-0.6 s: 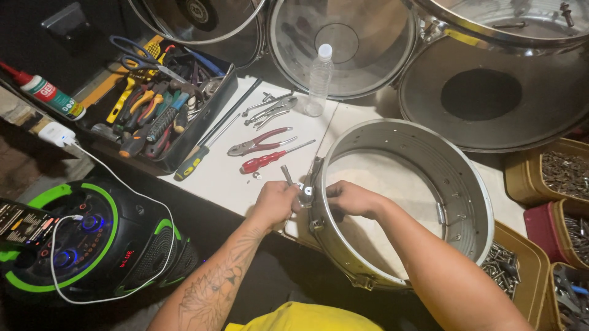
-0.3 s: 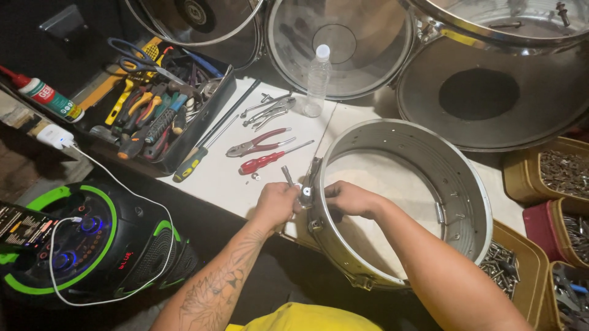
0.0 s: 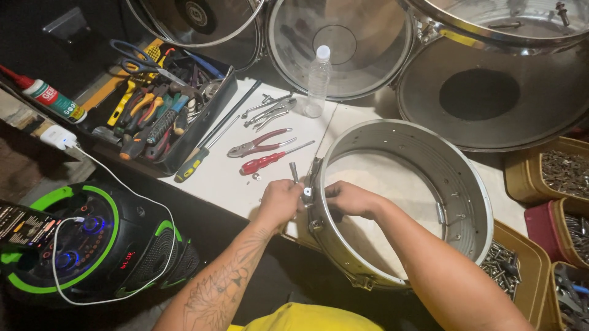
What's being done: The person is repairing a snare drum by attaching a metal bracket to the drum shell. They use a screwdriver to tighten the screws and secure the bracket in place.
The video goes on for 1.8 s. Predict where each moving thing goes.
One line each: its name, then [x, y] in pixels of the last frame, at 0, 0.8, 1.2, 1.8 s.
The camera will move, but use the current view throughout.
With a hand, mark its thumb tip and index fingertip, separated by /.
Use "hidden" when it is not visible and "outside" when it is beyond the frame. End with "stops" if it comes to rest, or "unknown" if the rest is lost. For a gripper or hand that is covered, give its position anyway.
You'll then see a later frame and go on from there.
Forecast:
left hand: [303, 187]/[305, 201] [308, 203]/[305, 172] [305, 208]/[305, 161] [306, 208]/[309, 182]

